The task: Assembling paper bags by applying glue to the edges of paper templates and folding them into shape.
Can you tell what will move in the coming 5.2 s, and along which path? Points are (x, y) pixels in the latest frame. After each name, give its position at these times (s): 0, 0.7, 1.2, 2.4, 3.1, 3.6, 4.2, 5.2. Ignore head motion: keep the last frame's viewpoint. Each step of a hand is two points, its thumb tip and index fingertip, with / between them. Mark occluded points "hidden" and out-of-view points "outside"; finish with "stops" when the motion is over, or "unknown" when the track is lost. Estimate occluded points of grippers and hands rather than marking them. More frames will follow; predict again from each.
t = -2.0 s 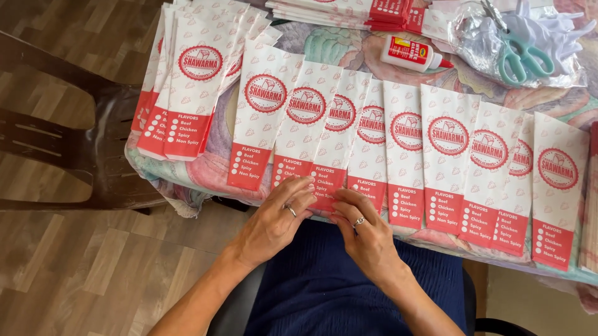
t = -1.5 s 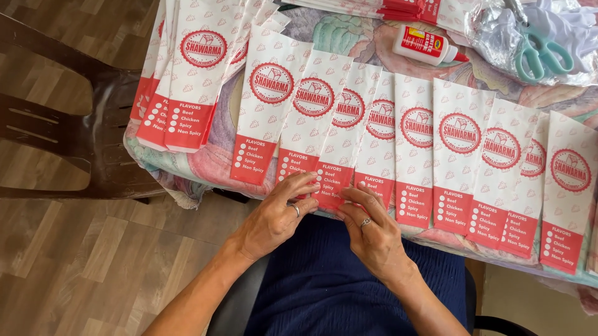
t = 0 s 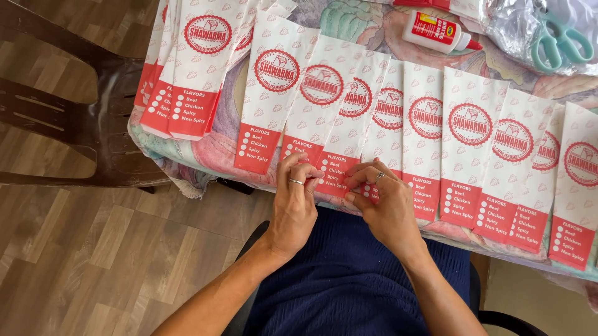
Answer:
left hand: (314, 177)/(316, 176) (298, 187)/(300, 175) (283, 182)/(286, 175) (293, 172)/(279, 165) (289, 170)/(279, 161) (226, 167)/(227, 149) (237, 170)/(239, 169) (252, 158)/(227, 150)
right hand: (344, 195)/(349, 188) (354, 194)/(357, 186) (308, 190)/(307, 187) (300, 181)/(312, 179) (309, 185)/(313, 179) (296, 181)/(281, 169) (260, 178)/(264, 176) (262, 178)/(255, 175)

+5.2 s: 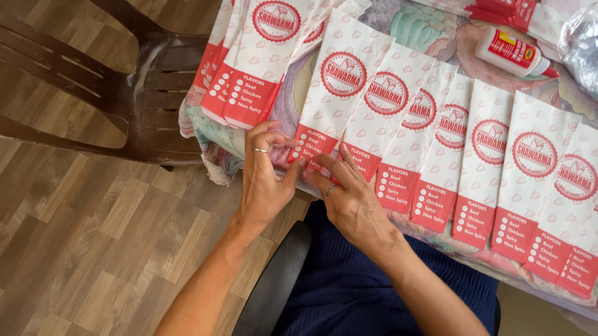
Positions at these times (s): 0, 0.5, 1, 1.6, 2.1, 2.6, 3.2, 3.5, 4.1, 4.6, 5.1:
bunch of red and white shawarma paper bags: (483, 165) (483, 165) (483, 165) (483, 165) (483, 165) (483, 165) (483, 165) (483, 165) (483, 165) (478, 164) (469, 165)
red and white shawarma paper bag: (335, 98) (337, 96) (341, 97) (339, 98) (350, 93) (353, 96) (353, 96) (353, 96) (353, 96) (378, 108) hidden
left hand: (307, 156)/(284, 144) (284, 143)/(285, 139) (298, 146)/(280, 137) (306, 152)/(284, 137) (294, 144)/(288, 136) (341, 145)/(328, 135) (441, 226)/(440, 202) (455, 236)/(459, 216) (376, 134)/(377, 117) (414, 136)/(381, 92) (475, 145)/(428, 105)
right hand: (316, 179)/(309, 174) (321, 184)/(316, 178) (315, 188)/(313, 174) (333, 184)/(320, 180) (344, 174)/(343, 169) (401, 194)/(398, 183) (583, 316)/(584, 301) (555, 326)/(557, 311) outside (540, 220)/(587, 201) (535, 189)/(577, 189)

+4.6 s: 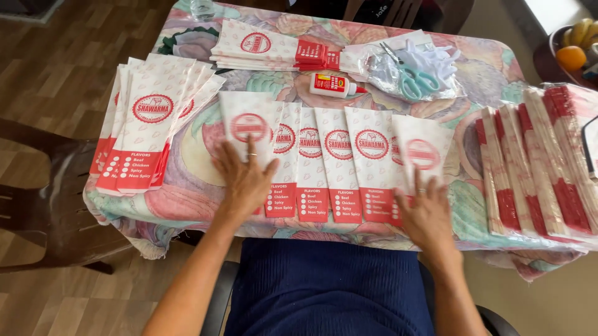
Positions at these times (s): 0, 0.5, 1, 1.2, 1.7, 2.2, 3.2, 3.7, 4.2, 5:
bunch of red and white shawarma paper bags: (340, 164) (342, 167) (345, 172) (346, 166) (359, 141) (359, 141) (359, 141) (359, 141) (359, 141) (341, 170)
left hand: (281, 159)/(250, 136) (319, 151)/(287, 135) (331, 159)/(309, 143) (269, 120)/(244, 101) (182, 50)/(173, 39) (193, 53)/(191, 51) (200, 41)/(182, 42) (188, 44)/(178, 45) (169, 42)/(174, 32) (307, 173)/(296, 146)
right hand: (390, 188)/(413, 164) (377, 168)/(410, 159) (341, 166)/(368, 136) (333, 135)/(350, 108) (211, 47)/(201, 32) (197, 47)/(212, 56) (207, 46)/(201, 38) (215, 54)/(214, 50) (209, 12)/(209, 15) (382, 178)/(387, 172)

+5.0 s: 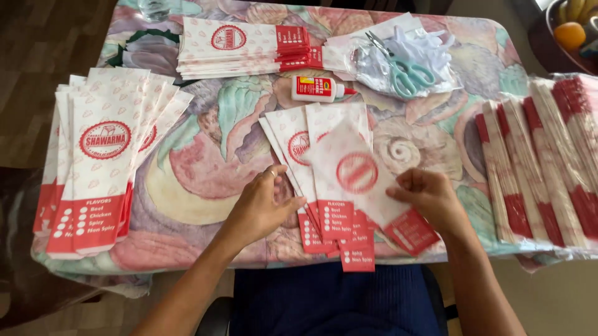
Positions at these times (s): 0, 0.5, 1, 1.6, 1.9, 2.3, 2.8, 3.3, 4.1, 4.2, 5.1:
bunch of red and white shawarma paper bags: (336, 182) (333, 177) (314, 178) (308, 182) (305, 168) (298, 162) (298, 164) (305, 179) (316, 194) (311, 193) (313, 186)
left hand: (301, 205)/(284, 170) (322, 191)/(295, 168) (318, 189)/(283, 167) (321, 188)/(286, 170) (321, 192)/(292, 172) (292, 174)/(275, 178) (291, 177)/(262, 182) (257, 183)/(226, 164) (282, 197)/(262, 155) (282, 195)/(261, 157) (285, 190)/(264, 166)
right hand: (385, 197)/(391, 188) (360, 189)/(380, 174) (342, 195)/(361, 172) (314, 203)/(335, 174) (301, 213)/(322, 156) (341, 186)/(335, 177) (371, 231)/(390, 161) (373, 207)/(383, 182) (403, 204)/(407, 195) (406, 198)/(409, 191) (384, 193)/(394, 158)

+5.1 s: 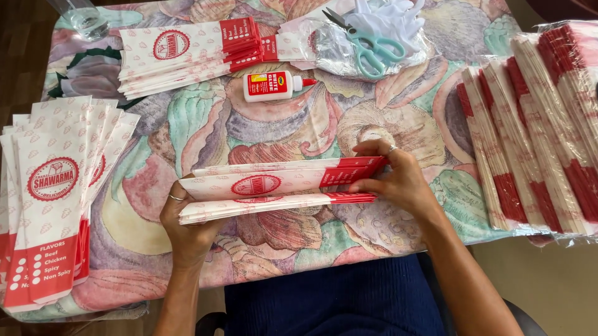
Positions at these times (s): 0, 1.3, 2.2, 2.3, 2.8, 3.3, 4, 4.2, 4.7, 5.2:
right hand: (349, 192)/(356, 152) (374, 188)/(370, 156) (370, 178)/(365, 168) (370, 171)/(367, 163) (372, 175)/(365, 167) (373, 167)/(367, 165) (367, 177)/(363, 167) (373, 168)/(368, 161) (381, 179)/(375, 171) (377, 190)/(374, 187)

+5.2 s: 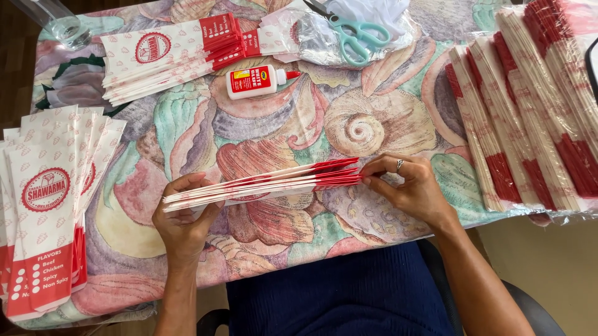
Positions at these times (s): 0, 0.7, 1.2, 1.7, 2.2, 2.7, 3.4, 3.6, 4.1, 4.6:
bunch of red and white shawarma paper bags: (262, 185) (262, 186) (261, 185) (261, 186) (261, 197) (268, 207) outside outside outside outside
left hand: (223, 198)/(200, 176) (224, 199)/(202, 177) (223, 197)/(200, 176) (219, 196)/(194, 177) (229, 205)/(203, 178) (227, 217)/(203, 194) outside outside outside outside
right hand: (363, 179)/(360, 176) (364, 181)/(362, 174) (359, 170)/(358, 167) (346, 195)/(345, 152) (338, 199)/(343, 143) (360, 198)/(363, 189) outside outside outside/(478, 327) outside

